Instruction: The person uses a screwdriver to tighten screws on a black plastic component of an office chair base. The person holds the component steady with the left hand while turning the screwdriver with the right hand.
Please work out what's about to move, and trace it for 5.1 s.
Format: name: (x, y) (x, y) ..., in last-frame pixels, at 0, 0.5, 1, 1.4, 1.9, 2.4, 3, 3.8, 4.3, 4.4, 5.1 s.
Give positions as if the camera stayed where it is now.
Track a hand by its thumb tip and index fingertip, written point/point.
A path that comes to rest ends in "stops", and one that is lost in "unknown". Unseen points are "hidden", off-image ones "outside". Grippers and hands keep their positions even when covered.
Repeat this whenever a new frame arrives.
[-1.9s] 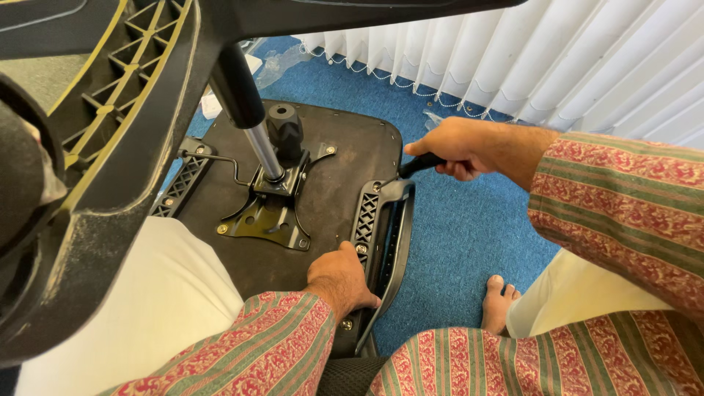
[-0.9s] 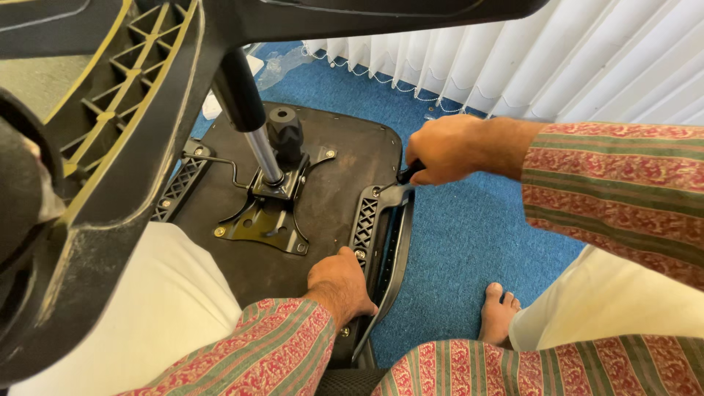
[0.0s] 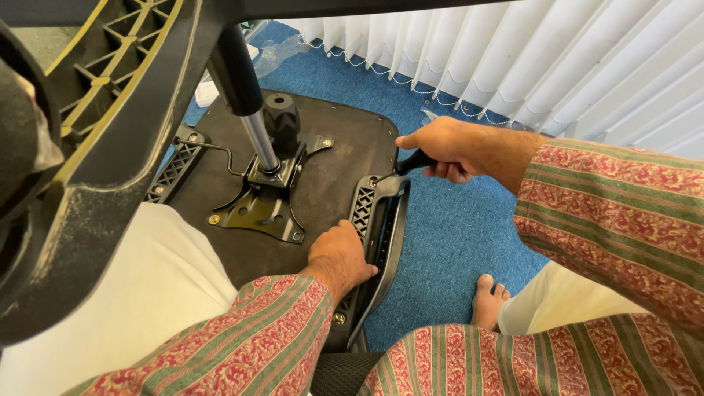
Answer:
black-handled screwdriver: (410, 164) (400, 156) (398, 155) (398, 163) (409, 159) (389, 165) (404, 165) (410, 160) (394, 155) (393, 156) (399, 168)
left hand: (376, 273)/(342, 240) (379, 283)/(339, 245) stops
right hand: (401, 141)/(422, 165) (387, 141)/(410, 162) (411, 163)/(410, 153) (391, 147)/(426, 159) (401, 130)/(419, 161) (394, 161)/(416, 149) (416, 150)/(431, 154) (403, 151)/(419, 169) (400, 162)/(407, 150) (399, 164)/(407, 154) (402, 169)/(424, 161)

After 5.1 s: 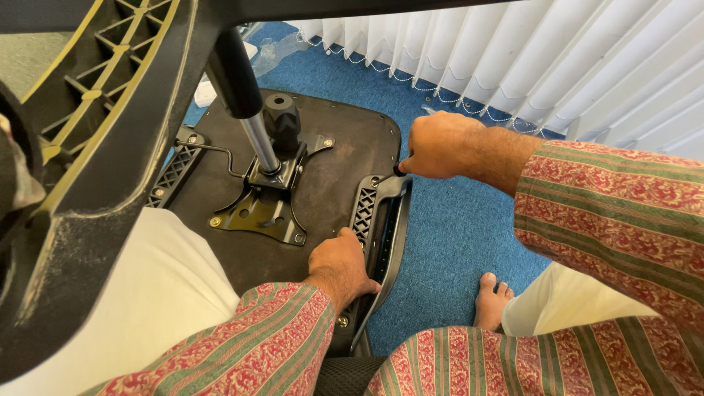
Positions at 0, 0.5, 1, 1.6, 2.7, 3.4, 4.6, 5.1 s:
black-handled screwdriver: (399, 169) (395, 165) (397, 168) (403, 154) (400, 155) (404, 155) (404, 152) (398, 154)
right hand: (402, 171)/(425, 162) (397, 167)/(422, 157) (400, 168)/(431, 156) (395, 137)/(409, 151) (397, 146)/(416, 157) (414, 165)/(415, 152) (393, 136)/(416, 151) (391, 131)/(410, 157)

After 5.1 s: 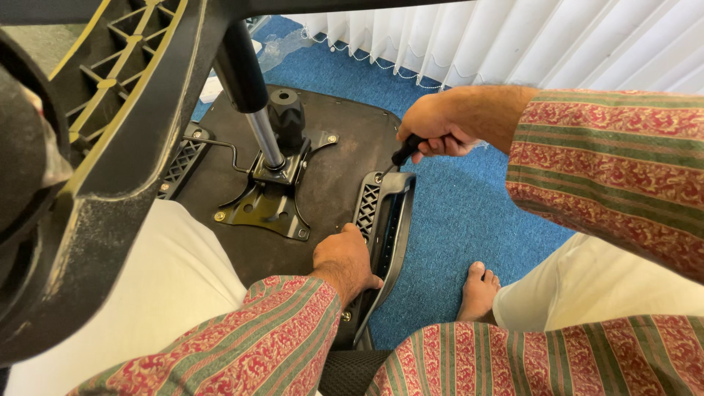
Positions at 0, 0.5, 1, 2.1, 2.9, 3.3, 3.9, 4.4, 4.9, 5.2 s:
black-handled screwdriver: (405, 152) (403, 151) (400, 159) (411, 154) (394, 162) (400, 159) (415, 159) (398, 158) (415, 161) (405, 162)
right hand: (399, 129)/(417, 155) (391, 132)/(414, 156) (407, 159)/(423, 150) (404, 126)/(428, 149) (401, 165)/(427, 155) (392, 133)/(424, 143) (412, 142)/(421, 158) (394, 150)/(419, 156) (420, 173)/(432, 160) (403, 144)/(429, 156)

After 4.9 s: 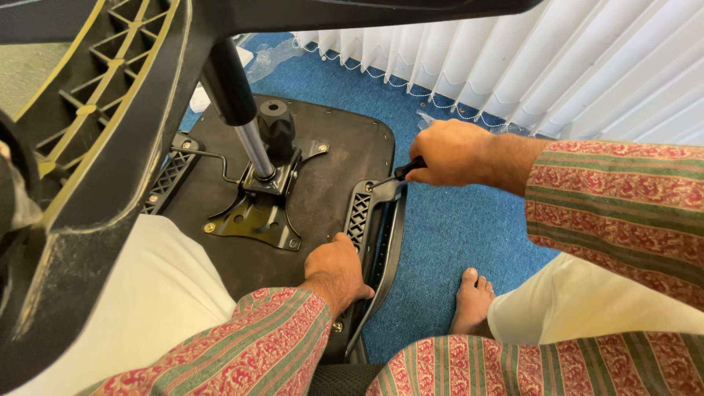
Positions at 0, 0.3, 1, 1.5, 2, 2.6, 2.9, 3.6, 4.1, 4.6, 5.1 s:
black-handled screwdriver: (407, 169) (397, 171) (411, 170) (390, 168) (396, 168) (403, 165) (387, 174) (394, 170) (403, 163) (402, 164) (397, 166)
right hand: (412, 181)/(423, 168) (394, 153)/(421, 164) (411, 143)/(417, 172) (397, 173)/(408, 163) (394, 149)/(420, 160) (397, 140)/(415, 165) (388, 172)/(413, 159) (397, 171)/(412, 163) (415, 154)/(427, 162) (406, 156)/(430, 166) (401, 158)/(430, 164)

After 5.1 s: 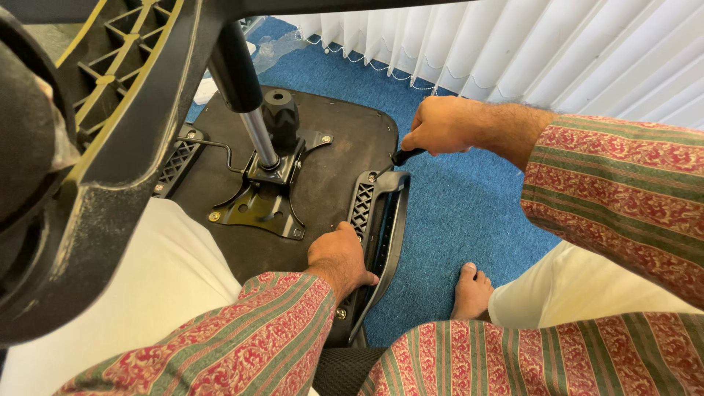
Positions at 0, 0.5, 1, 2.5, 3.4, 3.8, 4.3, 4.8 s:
right hand: (407, 148)/(436, 155) (405, 148)/(433, 155) (403, 145)/(425, 150) (407, 143)/(419, 156) (404, 145)/(413, 157) (403, 147)/(411, 159) (394, 130)/(403, 149) (407, 137)/(418, 156)

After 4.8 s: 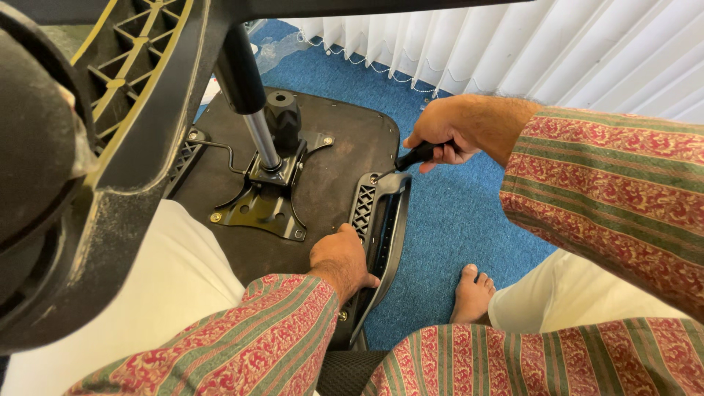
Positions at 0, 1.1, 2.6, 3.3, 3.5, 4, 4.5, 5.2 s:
black-handled screwdriver: (410, 158) (395, 161) (402, 157) (406, 154) (406, 153) (394, 153) (395, 146) (399, 138)
right hand: (410, 141)/(420, 159) (404, 162)/(426, 158) (409, 161)/(415, 152) (405, 140)/(414, 128) (394, 124)/(425, 119) (385, 135)/(406, 135) (396, 149)/(393, 132) (403, 124)/(414, 104)

